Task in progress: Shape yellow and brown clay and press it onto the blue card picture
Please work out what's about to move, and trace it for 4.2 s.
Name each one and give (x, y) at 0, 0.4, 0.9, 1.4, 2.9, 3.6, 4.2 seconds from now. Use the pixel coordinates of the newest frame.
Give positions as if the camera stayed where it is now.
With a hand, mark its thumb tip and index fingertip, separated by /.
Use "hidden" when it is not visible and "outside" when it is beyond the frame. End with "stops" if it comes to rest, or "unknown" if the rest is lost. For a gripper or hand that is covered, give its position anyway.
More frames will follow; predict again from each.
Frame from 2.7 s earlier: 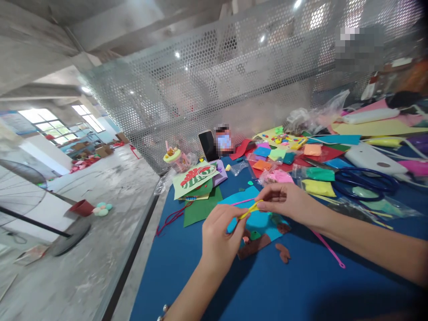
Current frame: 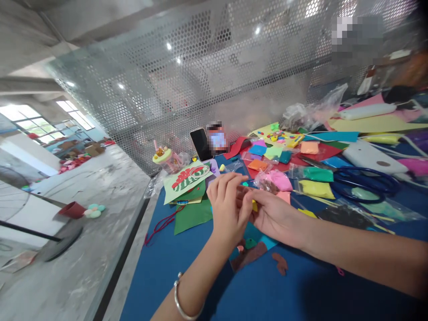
small yellow clay piece: (254, 206) (247, 214) (248, 225) (249, 226) (250, 225) (243, 219) (242, 218)
left hand: (251, 193)/(249, 179) (247, 217)/(249, 208) (249, 223)/(251, 217) (248, 225)/(252, 221) (254, 229)/(251, 217) (244, 221)/(245, 216) (239, 218)/(241, 217)
right hand: (240, 192)/(240, 194) (243, 188)/(227, 196) (243, 222)/(241, 231) (245, 227)/(244, 234) (246, 224)/(246, 234) (258, 212)/(249, 216) (262, 226)/(242, 220)

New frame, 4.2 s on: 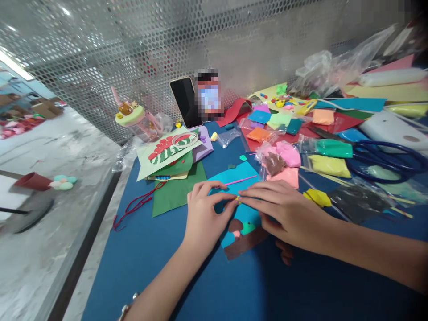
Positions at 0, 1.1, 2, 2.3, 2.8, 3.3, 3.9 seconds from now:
left hand: (233, 199)/(237, 198) (206, 189)/(216, 186) (235, 204)/(234, 195) (238, 204)/(236, 199) (236, 205)/(236, 199) (237, 205)/(239, 199) (234, 225)/(237, 208)
right hand: (263, 210)/(238, 202) (221, 180)/(210, 174) (232, 166)/(222, 168) (243, 206)/(239, 197) (244, 198)/(237, 193) (255, 221)/(241, 202) (254, 221)/(238, 199)

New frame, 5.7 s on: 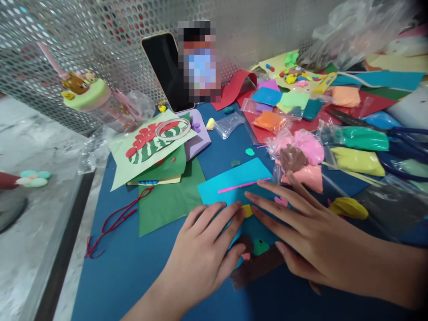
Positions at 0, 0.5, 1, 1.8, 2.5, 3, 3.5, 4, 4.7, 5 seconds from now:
small yellow clay piece: (247, 211) (249, 212) (248, 224) stops
brown clay piece: (314, 286) (314, 286) (319, 272) (330, 243) (317, 203) (319, 200) (318, 225) (314, 225) (346, 191) (403, 246)
left hand: (243, 244)/(245, 217) (260, 260)/(246, 219) (252, 223)/(256, 220) (334, 256)/(344, 249) (215, 106)/(210, 93) (291, 129)/(290, 118) (330, 239)/(338, 222) (325, 229)/(315, 224) (244, 230)/(232, 197) (408, 259)/(361, 217)

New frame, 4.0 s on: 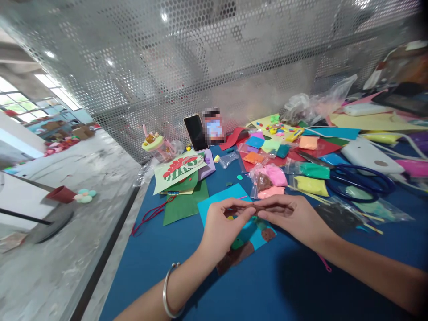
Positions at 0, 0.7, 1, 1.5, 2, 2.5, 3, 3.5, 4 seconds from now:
brown clay piece: (255, 210) (255, 187) (275, 209) (268, 193) (270, 197) (271, 192) (227, 169) (264, 191) (268, 194)
left hand: (257, 210)/(255, 210) (211, 196)/(213, 190) (267, 209)/(270, 202) (269, 191)/(268, 195) (246, 193)/(244, 186) (271, 198)/(269, 196) (228, 169)/(221, 158) (258, 184)/(258, 185) (265, 192)/(265, 190)
right hand: (256, 214)/(254, 209) (294, 172)/(293, 167) (287, 187)/(285, 192) (275, 193)/(271, 194) (273, 195)/(273, 206) (273, 193)/(265, 188) (269, 204)/(263, 204) (276, 193)/(265, 193) (276, 192)/(277, 191)

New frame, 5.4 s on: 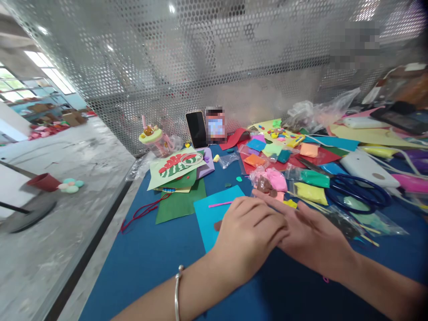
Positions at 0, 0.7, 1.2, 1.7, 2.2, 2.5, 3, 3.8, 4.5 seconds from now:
brown clay piece: hidden (274, 211) (270, 208) (302, 297) (308, 296) (308, 303) (308, 303) (308, 303) (306, 295)
blue card with clay picture: (229, 226) (229, 226) (229, 226) (229, 226) (239, 236) (239, 238) (230, 214) stops
thin pink sculpting stick: (222, 204) (222, 204) (260, 224) (272, 222) (286, 251) stops
left hand: (289, 228)/(287, 227) (281, 227)/(274, 207) (252, 216)/(258, 202) (255, 226)/(254, 229) (290, 250)/(286, 252) (274, 276)/(276, 258) (235, 245)/(243, 232) (293, 312)/(288, 275) outside/(299, 280)

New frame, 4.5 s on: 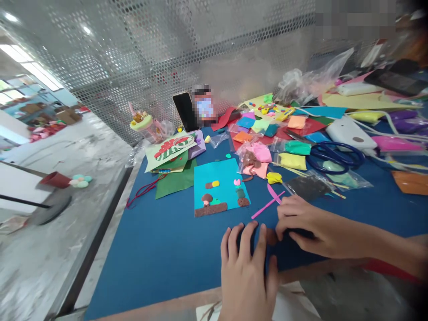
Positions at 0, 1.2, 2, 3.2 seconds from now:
brown clay piece: (272, 236) (247, 230) (223, 185) (218, 181)
left hand: (269, 254)/(268, 228) (255, 229)/(257, 215) (223, 187)/(223, 188) (205, 182)/(213, 181)
right hand: (290, 234)/(284, 244) (248, 228)/(245, 235) (226, 187)/(224, 189) (221, 178)/(227, 183)

